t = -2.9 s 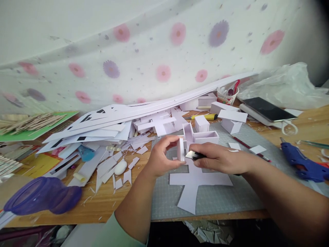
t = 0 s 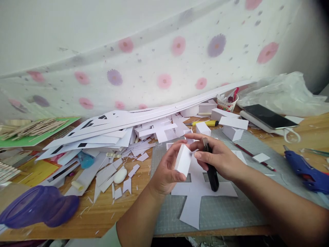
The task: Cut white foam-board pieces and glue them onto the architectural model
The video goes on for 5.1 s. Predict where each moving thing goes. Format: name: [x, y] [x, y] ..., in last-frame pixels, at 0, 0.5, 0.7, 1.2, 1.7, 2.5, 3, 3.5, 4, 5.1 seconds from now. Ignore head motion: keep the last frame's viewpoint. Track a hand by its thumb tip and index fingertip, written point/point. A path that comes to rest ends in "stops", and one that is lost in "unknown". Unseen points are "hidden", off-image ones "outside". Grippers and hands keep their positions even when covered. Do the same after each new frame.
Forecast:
black utility knife: [211, 166] [207, 171] [215, 148] [202, 148] [199, 160] [197, 160] [197, 161] [198, 155] [197, 158] [197, 154]
left hand: [189, 180]/[187, 146] [198, 181]/[188, 147] [191, 166]/[181, 143] [186, 165]/[178, 145] [187, 170]/[181, 150] [186, 169]/[180, 150] [186, 170]/[181, 151] [189, 173]/[183, 152] stops
right hand: [194, 154]/[185, 137] [192, 152]/[186, 139] [201, 141]/[201, 131] [193, 153]/[192, 151] [195, 156]/[199, 159] [195, 155]/[199, 158] [197, 157]/[199, 159] [199, 154]/[199, 155] stops

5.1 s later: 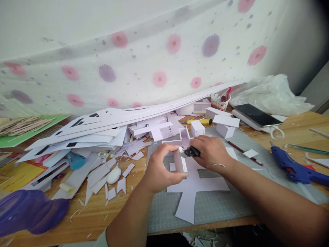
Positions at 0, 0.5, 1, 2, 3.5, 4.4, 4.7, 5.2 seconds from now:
small white foam-board box: [180, 161] [180, 159] [179, 154] [184, 153] [178, 151] [179, 155] stops
black utility knife: [192, 152] [199, 144] [203, 142] [196, 143] [200, 156] [194, 154] [194, 155] [194, 152]
left hand: [184, 172]/[179, 150] [183, 170]/[180, 150] [189, 170]/[182, 145] [183, 161]/[184, 143] [190, 167]/[178, 139] [189, 170]/[179, 145] [189, 171]/[179, 146] [189, 173]/[179, 147]
right hand: [195, 151]/[194, 151] [188, 146]/[188, 148] [189, 143]/[188, 143] [189, 152]/[186, 139] [184, 151]/[186, 148] [188, 159]/[187, 153] [189, 160]/[188, 153] [189, 157]/[188, 151]

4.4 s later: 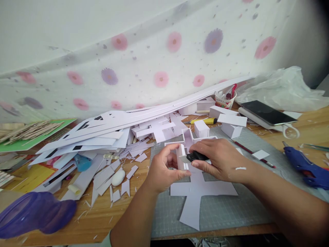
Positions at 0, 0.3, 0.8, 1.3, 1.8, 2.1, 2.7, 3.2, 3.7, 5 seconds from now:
black utility knife: [197, 156] [198, 158] [198, 154] [203, 144] [198, 157] [198, 155] [200, 151] [209, 149] [203, 165] [201, 164]
left hand: [192, 174]/[181, 147] [193, 175]/[181, 148] [193, 177]/[181, 149] [194, 181]/[183, 151] [193, 178]/[182, 150] [194, 179]/[183, 151] [194, 181]/[183, 151] [193, 182]/[183, 149] [192, 181]/[184, 150] [191, 180]/[182, 149]
right hand: [191, 163]/[191, 155] [192, 164]/[191, 156] [192, 161]/[192, 153] [194, 148]/[194, 144] [192, 163]/[194, 158] [192, 161]/[192, 154] [192, 156]/[193, 149] [202, 138]/[198, 144] [193, 156]/[204, 170] [192, 156]/[204, 170]

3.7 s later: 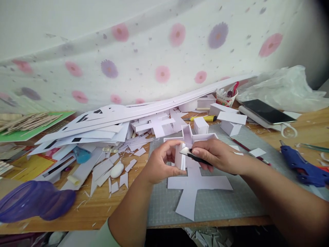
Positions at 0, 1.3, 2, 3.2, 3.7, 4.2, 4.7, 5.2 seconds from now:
small white foam-board box: [180, 156] [180, 155] [179, 154] [179, 153] [180, 152] [177, 151] [180, 154] [174, 147]
black utility knife: [200, 159] [199, 159] [199, 166] [198, 165] [199, 166] [198, 159] [199, 163] [196, 175]
left hand: [189, 174]/[182, 145] [188, 173]/[181, 143] [188, 173]/[181, 143] [189, 173]/[182, 143] [189, 171]/[181, 141] [187, 168]/[179, 141] [188, 172]/[181, 142] [185, 165]/[176, 139]
right hand: [191, 150]/[201, 164] [191, 150]/[201, 165] [188, 160]/[200, 173] [188, 160]/[201, 173] [188, 161]/[202, 174] [191, 151]/[201, 164] [187, 155]/[199, 168] [187, 169]/[202, 179]

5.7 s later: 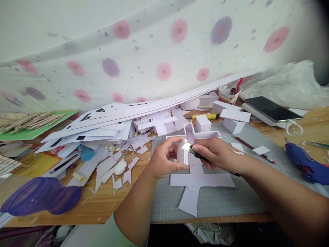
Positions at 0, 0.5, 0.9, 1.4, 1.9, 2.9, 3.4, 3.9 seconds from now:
small white foam-board box: [182, 152] [182, 152] [182, 151] [181, 149] [177, 146] [180, 149] stops
black utility knife: [203, 155] [202, 157] [201, 159] [201, 163] [205, 169] [196, 155] [196, 153] [196, 152]
left hand: [191, 169]/[183, 141] [191, 169]/[184, 141] [190, 169]/[184, 141] [191, 168]/[183, 139] [187, 162]/[178, 137] [190, 165]/[180, 141] stops
right hand: [191, 147]/[200, 161] [191, 149]/[200, 162] [190, 153]/[201, 164] [189, 156]/[203, 169] [195, 162]/[206, 174] [198, 155]/[196, 155] [198, 154]/[196, 152] [197, 151]/[195, 150]

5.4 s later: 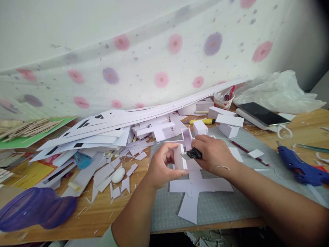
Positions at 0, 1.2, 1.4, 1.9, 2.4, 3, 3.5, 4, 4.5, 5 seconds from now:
small white foam-board box: [180, 158] [181, 160] [182, 161] [170, 150] [175, 156] [202, 171] [228, 191] outside hidden hidden
black utility knife: [194, 153] [194, 150] [195, 148] [213, 129] [238, 145] [247, 152] stops
branching white foam-board model: [194, 168] [194, 168] [194, 168] [194, 168] [194, 168] [194, 168] [194, 164] [227, 209] [245, 237] [177, 176]
left hand: [190, 172]/[181, 149] [191, 175]/[182, 149] [193, 179]/[183, 151] [173, 162]/[177, 146] [174, 168]/[184, 149] [196, 182]/[194, 165] [173, 153]/[175, 153] [161, 229]/outside unknown
right hand: [196, 153]/[196, 153] [194, 150]/[194, 151] [195, 148]/[196, 150] [208, 134]/[210, 132] [230, 142]/[232, 131] [206, 175]/[209, 171] [232, 192]/[238, 193] outside unknown

